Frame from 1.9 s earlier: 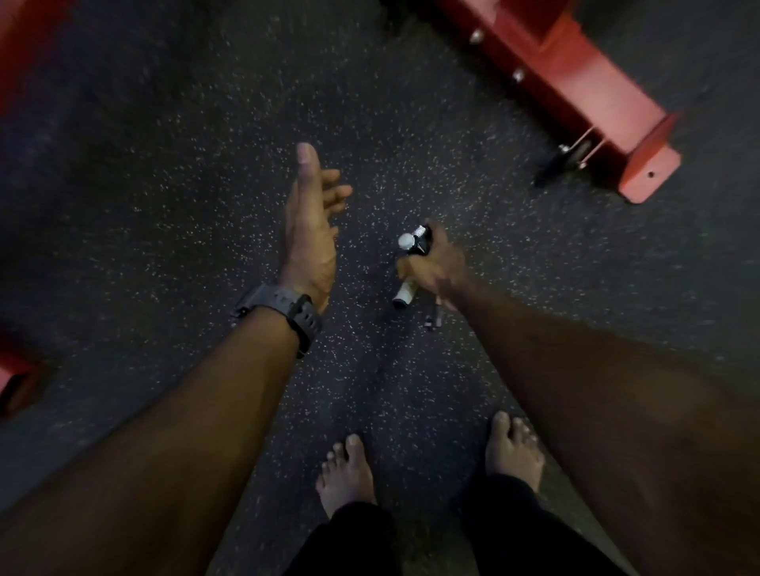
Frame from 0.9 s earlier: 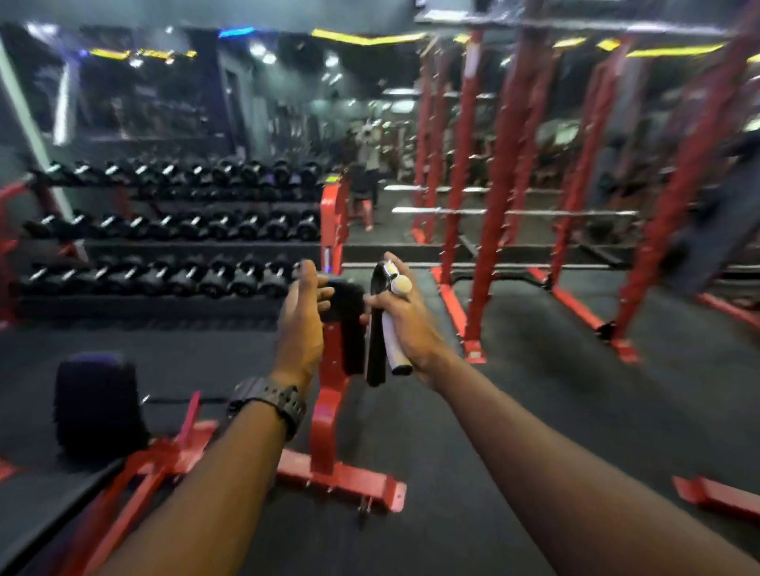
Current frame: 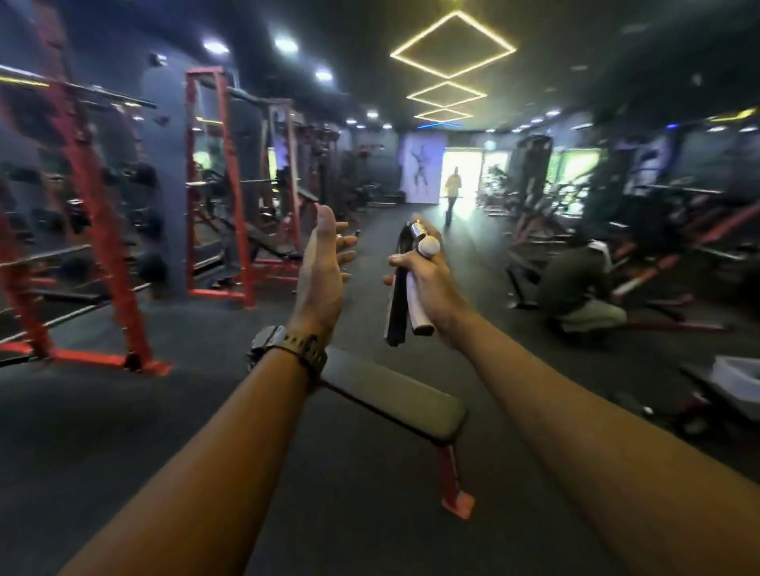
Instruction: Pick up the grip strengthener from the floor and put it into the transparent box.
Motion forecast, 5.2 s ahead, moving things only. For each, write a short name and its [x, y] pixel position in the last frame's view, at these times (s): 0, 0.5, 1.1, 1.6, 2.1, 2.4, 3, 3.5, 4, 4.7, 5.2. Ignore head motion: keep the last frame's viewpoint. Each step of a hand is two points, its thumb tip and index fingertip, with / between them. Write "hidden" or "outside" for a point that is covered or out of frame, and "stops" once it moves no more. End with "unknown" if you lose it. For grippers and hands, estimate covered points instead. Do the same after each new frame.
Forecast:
grey and black grip strengthener: [410, 280] outside outside outside outside outside outside outside outside outside outside
left hand: [332, 212]/[362, 226] [659, 242]/[683, 266] outside outside outside outside outside outside outside outside outside
right hand: [400, 261]/[413, 224] outside outside outside outside outside outside outside [759, 363]/outside outside outside

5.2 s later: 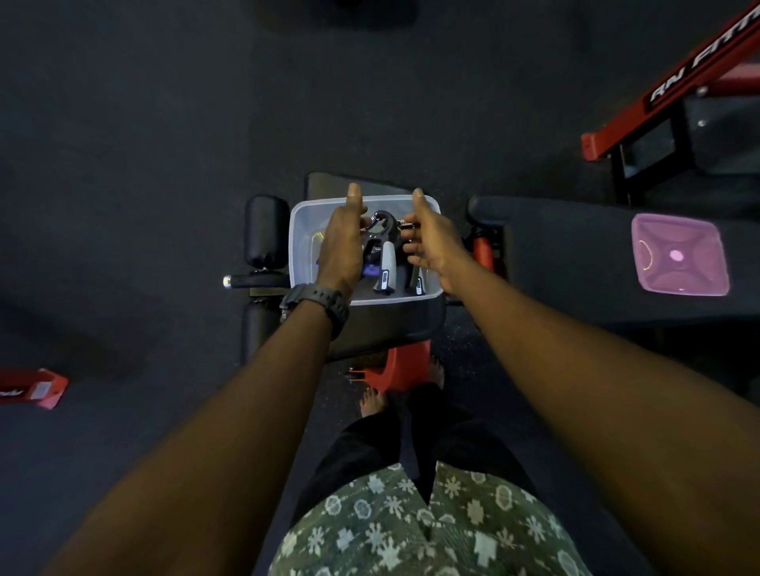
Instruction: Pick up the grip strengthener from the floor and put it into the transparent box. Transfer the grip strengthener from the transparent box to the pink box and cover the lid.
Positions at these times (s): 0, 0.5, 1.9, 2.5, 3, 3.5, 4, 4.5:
pink plastic lid: [678, 255] [678, 255] [678, 255] [683, 254] [581, 250] [508, 260] [496, 260] [499, 258]
left hand: [353, 188]/[375, 211] [407, 246]/[368, 241] outside [662, 209]/[650, 233] [526, 225]/[524, 249] [465, 280]/[460, 274] [477, 279]/[443, 268] [459, 221]/[453, 220]
right hand: [416, 193]/[400, 222] [429, 213]/[415, 232] outside/[739, 270] [635, 255]/[639, 254] [523, 259]/[524, 256] [552, 258]/[557, 248] [558, 277]/[558, 269] [496, 214]/[496, 207]

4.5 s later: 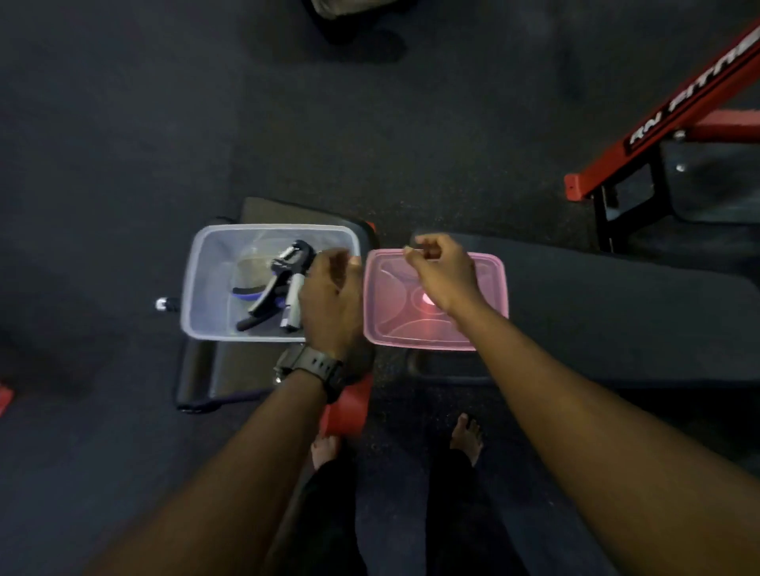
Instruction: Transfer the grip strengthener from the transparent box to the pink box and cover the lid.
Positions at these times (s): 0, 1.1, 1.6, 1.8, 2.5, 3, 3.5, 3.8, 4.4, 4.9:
grey and black grip strengthener: [292, 281] [451, 253] [466, 282] [463, 293] stops
black grip strengthener: [261, 306] [261, 306] [261, 306] [261, 306] [320, 267] [349, 231] [404, 272] [401, 280] [385, 283] [385, 283]
blue grip strengthener: [255, 295] [255, 295] [255, 295] [255, 295] [255, 295] [255, 295] [255, 295] [255, 295] [299, 291] [278, 265]
grey and black grip strengthener: [333, 297] [333, 297] [333, 297] [333, 297] [333, 297] [333, 297] [333, 297] [333, 297] [333, 297] [315, 285]
left hand: [351, 256]/[350, 255] [438, 266]/[443, 280] [462, 279]/[469, 293] [391, 244]/[400, 245] [300, 282]/[299, 284] [326, 277]/[333, 255] [402, 288]/[417, 294] [405, 272]/[414, 283] [290, 304]/[275, 281] [257, 277]/[252, 266]
right hand: [407, 251]/[414, 243] [472, 283]/[468, 272] [484, 297]/[486, 298] [426, 247]/[427, 235] [314, 284]/[321, 275] [371, 225]/[357, 242] [400, 307]/[396, 299] [403, 306]/[397, 308] [305, 260]/[300, 265] [304, 291]/[313, 272]

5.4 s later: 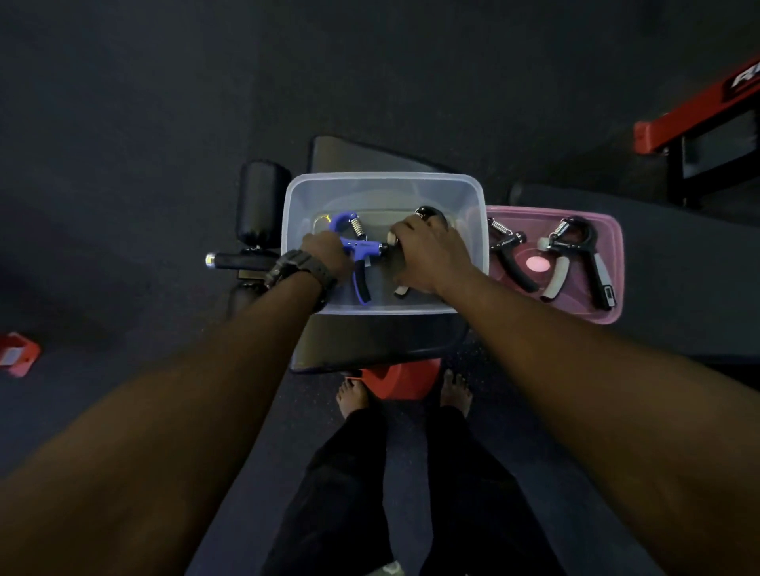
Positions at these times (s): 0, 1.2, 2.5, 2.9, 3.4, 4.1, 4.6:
grey and black grip strengthener: [578, 258] [578, 258] [578, 258] [578, 258] [578, 258] [586, 257] [587, 243]
black grip strengthener: [508, 252] [515, 248] [401, 178] [353, 250] [342, 253] stops
blue grip strengthener: [355, 252] [330, 236] stops
grey and black grip strengthener: [418, 243] [434, 255] stops
left hand: [343, 255]/[332, 253] [506, 245]/[499, 252] [357, 152]/[382, 184] [324, 223]/[344, 248] [439, 175]/[464, 202] [567, 235]/[582, 260] [614, 220]/[610, 251]
right hand: [403, 273]/[399, 236] [542, 261]/[530, 266] [420, 216]/[404, 218] [377, 269]/[365, 270] [511, 196]/[497, 191] [632, 268]/[616, 274] [613, 244]/[604, 259]

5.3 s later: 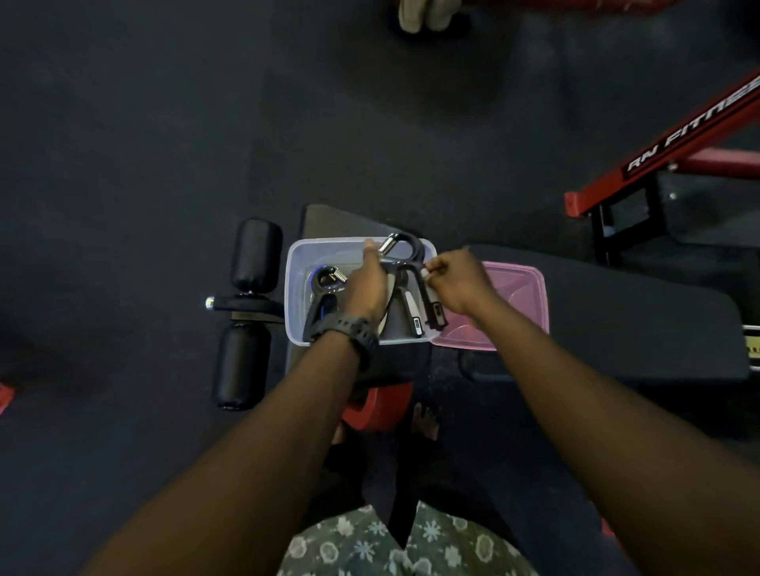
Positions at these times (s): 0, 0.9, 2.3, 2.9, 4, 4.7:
grey and black grip strengthener: [407, 276] [383, 288] [383, 288] hidden hidden hidden
pink plastic lid: [490, 306] [490, 306] [514, 270] [384, 282] [365, 289] [364, 287]
left hand: [377, 243]/[394, 278] [435, 234]/[457, 260] [529, 231]/[512, 250] [302, 260]/[325, 263] [299, 261]/[291, 254] [297, 250]/[290, 247]
right hand: [426, 280]/[420, 281] [455, 262]/[449, 253] [552, 246]/[548, 240] [470, 285]/[493, 269] [446, 270]/[438, 280] [441, 261]/[441, 270]

